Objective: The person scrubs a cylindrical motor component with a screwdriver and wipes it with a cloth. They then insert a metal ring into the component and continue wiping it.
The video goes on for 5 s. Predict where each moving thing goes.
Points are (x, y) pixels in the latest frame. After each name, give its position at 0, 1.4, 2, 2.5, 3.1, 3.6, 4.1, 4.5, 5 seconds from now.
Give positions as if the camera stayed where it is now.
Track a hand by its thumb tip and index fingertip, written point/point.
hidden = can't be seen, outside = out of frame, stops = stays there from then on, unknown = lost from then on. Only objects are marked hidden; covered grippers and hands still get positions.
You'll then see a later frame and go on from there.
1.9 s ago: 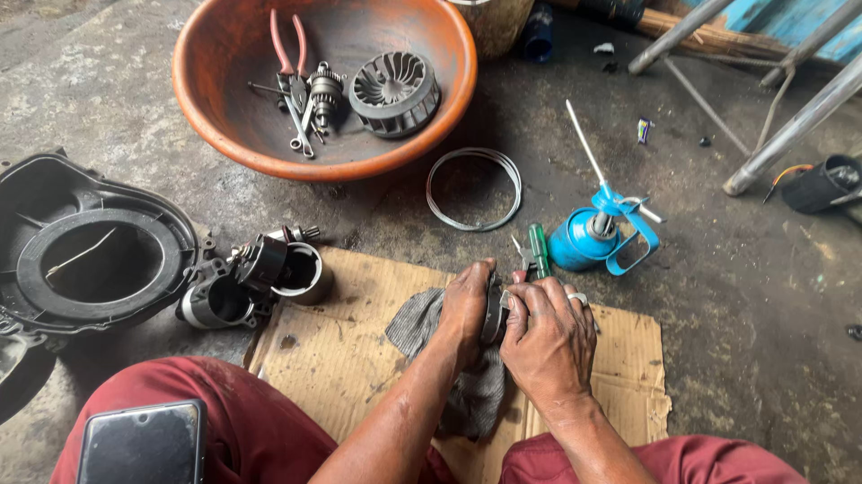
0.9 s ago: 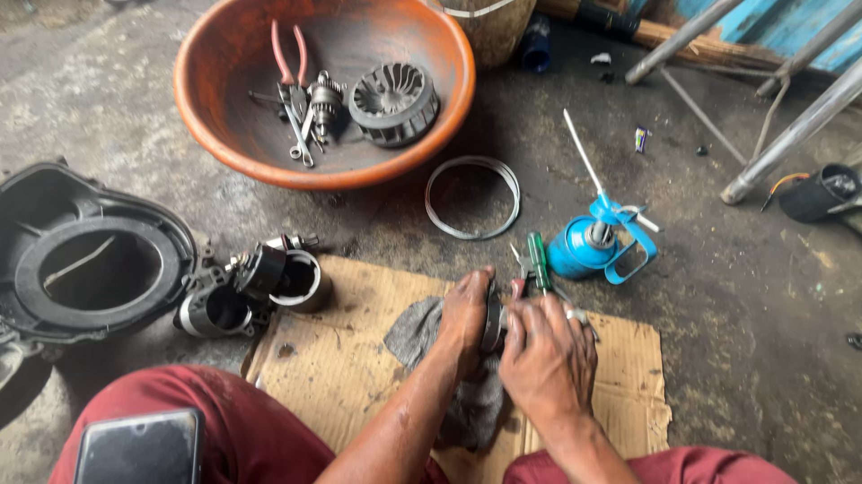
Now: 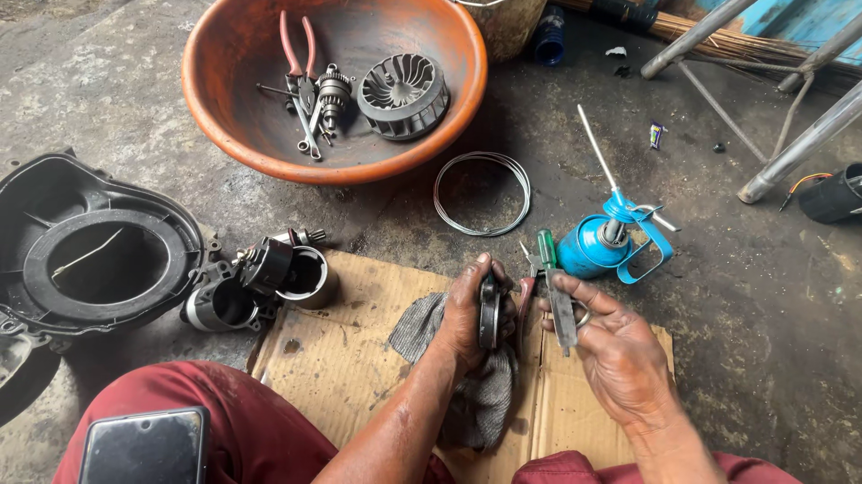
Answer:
round black metal motor end cap: (492, 312) (554, 313) (534, 292) (530, 298) (528, 296) (531, 295) (520, 287) (524, 290) (545, 288)
small grey strip of sandpaper: (562, 313) hidden (572, 289) hidden hidden (561, 280) stops
left hand: (481, 256)/(497, 277) (514, 270)/(571, 275) (504, 264)/(551, 258) (506, 274)/(549, 266) (499, 270)/(548, 265) (497, 270)/(539, 262) (475, 268)/(527, 259) (493, 271)/(535, 261) (523, 269)/(551, 253)
right hand: (563, 330)/(554, 288) (589, 271)/(590, 267) (584, 277)/(582, 274) (562, 285)/(553, 285) (567, 282)/(554, 281) (571, 279)/(566, 275) (564, 280)/(561, 273) (557, 279)/(554, 273) (565, 282)/(568, 273)

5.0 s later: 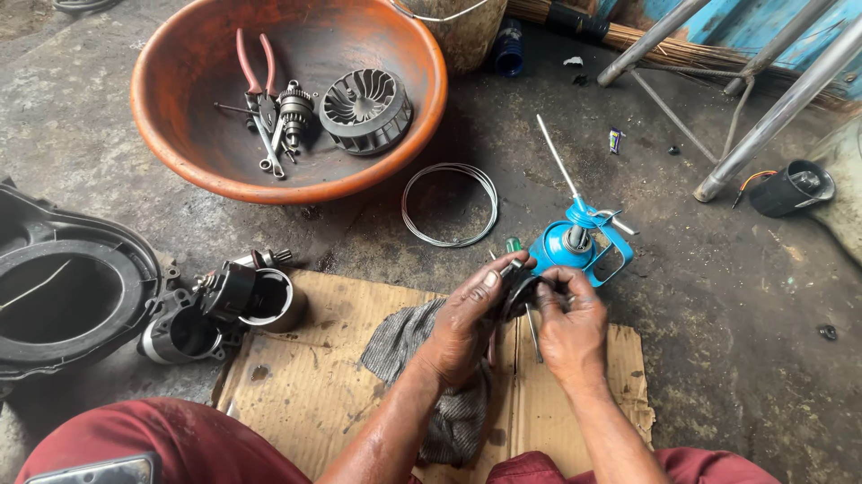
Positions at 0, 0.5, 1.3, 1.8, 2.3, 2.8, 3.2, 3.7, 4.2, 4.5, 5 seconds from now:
round black metal motor end cap: (516, 292) (499, 295) (501, 304) (495, 301) (495, 311) (494, 312) (487, 313) (482, 318) (493, 314) (491, 306) (488, 298)
left hand: (493, 275)/(521, 256) (467, 276)/(506, 251) (478, 286)/(516, 271) (466, 288)/(504, 274) (468, 282)/(507, 272) (460, 274)/(510, 278) (457, 277)/(507, 280) (450, 264)/(498, 285) (455, 267)/(502, 283) (453, 262)/(505, 271) (448, 268)/(497, 264)
right hand: (538, 284)/(540, 275) (549, 279)/(545, 271) (531, 283)/(521, 283) (535, 285)/(529, 281) (525, 294)/(508, 288) (534, 300)/(512, 287) (526, 309)/(500, 297) (519, 309)/(493, 300) (530, 303)/(510, 287) (529, 292)/(516, 281) (532, 285)/(523, 278)

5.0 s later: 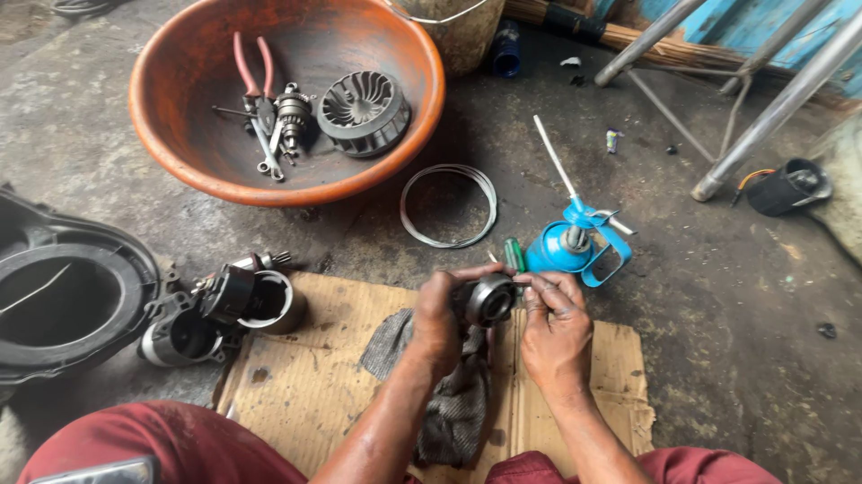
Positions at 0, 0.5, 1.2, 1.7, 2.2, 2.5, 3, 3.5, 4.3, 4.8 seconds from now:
round black metal motor end cap: (488, 298) (522, 305) (508, 298) (507, 312) (505, 300) (504, 297) (496, 292) (486, 302) (488, 304) (494, 307)
small grey strip of sandpaper: hidden hidden (540, 278) (538, 282) (535, 286) (532, 286) (535, 282) (522, 282) hidden hidden
left hand: (447, 268)/(497, 264) (497, 279)/(531, 266) (483, 264)/(525, 259) (496, 271)/(529, 265) (484, 274)/(517, 265) (484, 275)/(515, 264) (463, 269)/(511, 254) (464, 274)/(508, 269) (462, 279)/(517, 272) (471, 282)/(518, 278)
right hand: (531, 285)/(522, 278) (542, 279)/(534, 268) (549, 280)/(541, 272) (534, 286)/(526, 281) (546, 282)/(538, 273) (545, 284)/(539, 273) (550, 280)/(545, 274) (535, 284)/(526, 276) (523, 291)/(513, 287) (528, 291)/(512, 287)

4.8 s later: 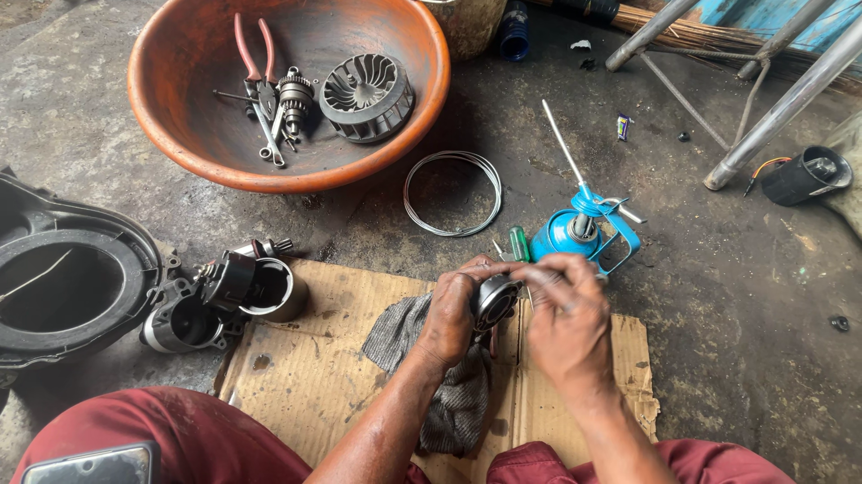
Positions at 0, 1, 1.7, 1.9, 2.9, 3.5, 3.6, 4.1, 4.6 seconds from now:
round black metal motor end cap: (494, 300) (492, 306) (512, 291) (520, 299) (506, 296) stops
left hand: (471, 274)/(519, 271) (474, 277)/(512, 271) (486, 262)/(513, 249) (489, 266)/(536, 262) (478, 255)/(524, 275) (470, 253)/(519, 274) (469, 252)/(519, 273) (470, 253)/(513, 272) (476, 255)/(518, 271)
right hand: (529, 284)/(513, 280) (530, 298)/(505, 283) (545, 281)/(539, 267) (561, 269)/(551, 258) (531, 282)/(523, 277) (540, 279)/(533, 273) (530, 284)/(519, 280) (534, 287)/(518, 282) (535, 283)/(521, 270)

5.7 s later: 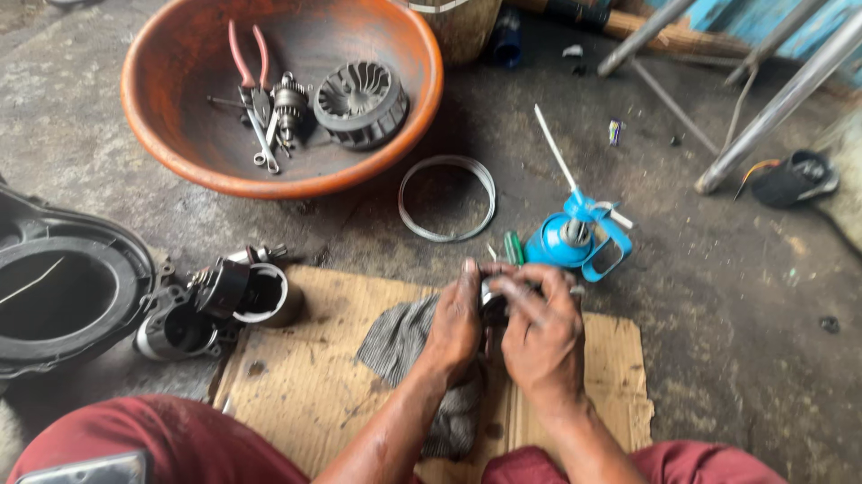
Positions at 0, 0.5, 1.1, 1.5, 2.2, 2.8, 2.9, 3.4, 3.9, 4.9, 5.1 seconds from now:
round black metal motor end cap: (492, 300) (443, 262) (452, 273) (464, 275) (484, 280) (478, 285) (486, 292) (486, 292) (482, 296) (476, 291) (449, 277)
grey striped cloth: (418, 366) (418, 366) (502, 317) (488, 328) (456, 343) (517, 308) (523, 300) (488, 331) (493, 314) (500, 319) (449, 368)
left hand: (466, 258)/(511, 270) (405, 234)/(435, 229) (434, 246)/(449, 245) (505, 282)/(510, 281) (465, 257)/(488, 247) (439, 244)/(482, 226) (452, 248)/(487, 228) (460, 254)/(482, 229) (459, 256)/(486, 235) (438, 252)/(482, 236) (410, 231)/(453, 213)
right hand: (525, 295)/(502, 284) (481, 333)/(497, 331) (533, 292)/(517, 288) (519, 288)/(520, 287) (481, 310)/(491, 308) (563, 274)/(553, 266) (542, 277)/(536, 261) (506, 290)/(505, 278) (504, 291)/(503, 281) (503, 293)/(500, 287) (441, 355)/(441, 355)

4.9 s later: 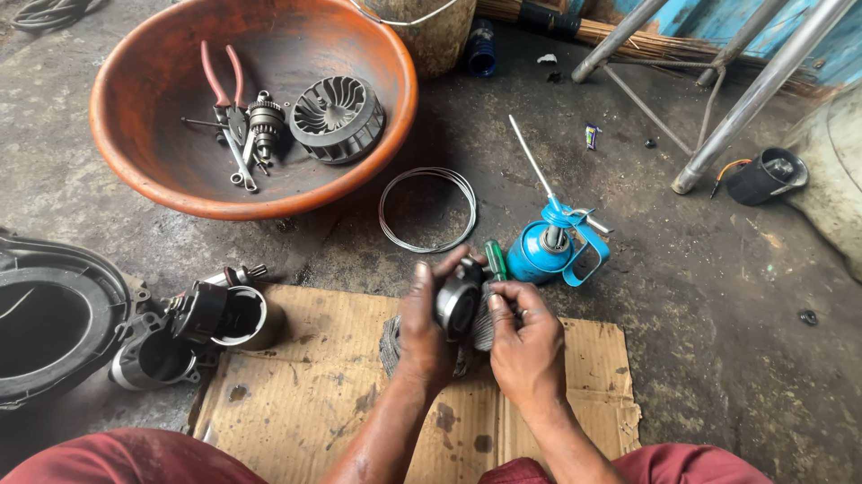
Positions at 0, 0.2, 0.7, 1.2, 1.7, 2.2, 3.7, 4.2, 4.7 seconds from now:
round black metal motor end cap: (459, 301) (432, 288) (431, 285) (477, 309) (479, 315) (470, 309) (469, 320) (461, 322) (465, 326)
grey striped cloth: (482, 329) (432, 383) (394, 364) stops
small grey strip of sandpaper: hidden (523, 347) (505, 350) hidden hidden hidden hidden hidden hidden
left hand: (419, 265)/(464, 246) (390, 245)/(434, 224) (371, 250)/(428, 234) (457, 282)/(476, 264) (451, 278)/(477, 262) (449, 282)/(473, 265) (445, 283)/(494, 274) (455, 286)/(495, 279) (460, 291)/(505, 289)
right hand: (486, 302)/(483, 296) (426, 368)/(426, 368) (503, 359)/(501, 325) (491, 294)/(490, 279) (497, 293)/(493, 286) (482, 303)/(480, 292) (486, 302)/(478, 286) (467, 313)/(458, 305) (467, 312)/(458, 300)

